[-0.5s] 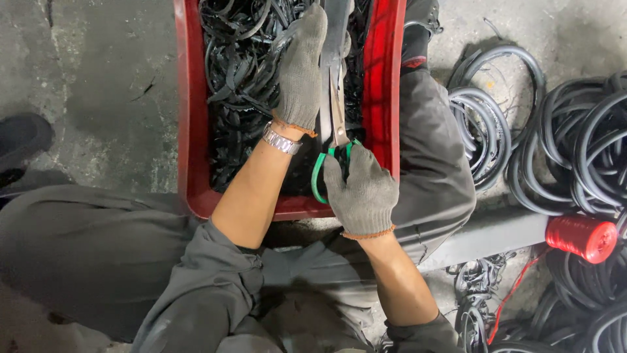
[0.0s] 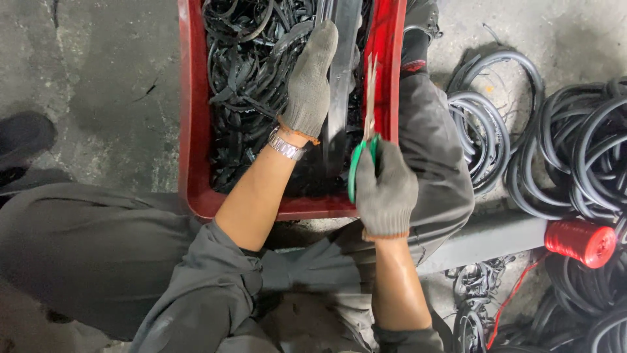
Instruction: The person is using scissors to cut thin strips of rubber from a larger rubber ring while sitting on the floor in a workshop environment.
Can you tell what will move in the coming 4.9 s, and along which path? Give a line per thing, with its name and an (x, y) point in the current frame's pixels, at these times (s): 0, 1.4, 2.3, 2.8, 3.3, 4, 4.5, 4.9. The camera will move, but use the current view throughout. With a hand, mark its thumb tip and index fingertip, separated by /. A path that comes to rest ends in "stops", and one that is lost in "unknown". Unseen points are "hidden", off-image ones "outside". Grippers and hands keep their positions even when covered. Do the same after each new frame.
green-handled scissors: (368, 132) (399, 140) (421, 210) (414, 216) (413, 217) outside (343, 94) (207, 92)
black rubber ring: (342, 54) outside (555, 123) (576, 65) outside hidden hidden hidden
left hand: (326, 35)/(344, 22) outside (620, 51)/(593, 49) (609, 59)/(589, 53) unknown
right hand: (366, 148)/(371, 148) (407, 161)/(406, 155) (434, 209)/(423, 214) (434, 217)/(421, 218) (429, 223)/(418, 224) outside (348, 123)/(367, 127) (230, 81)/(214, 74)

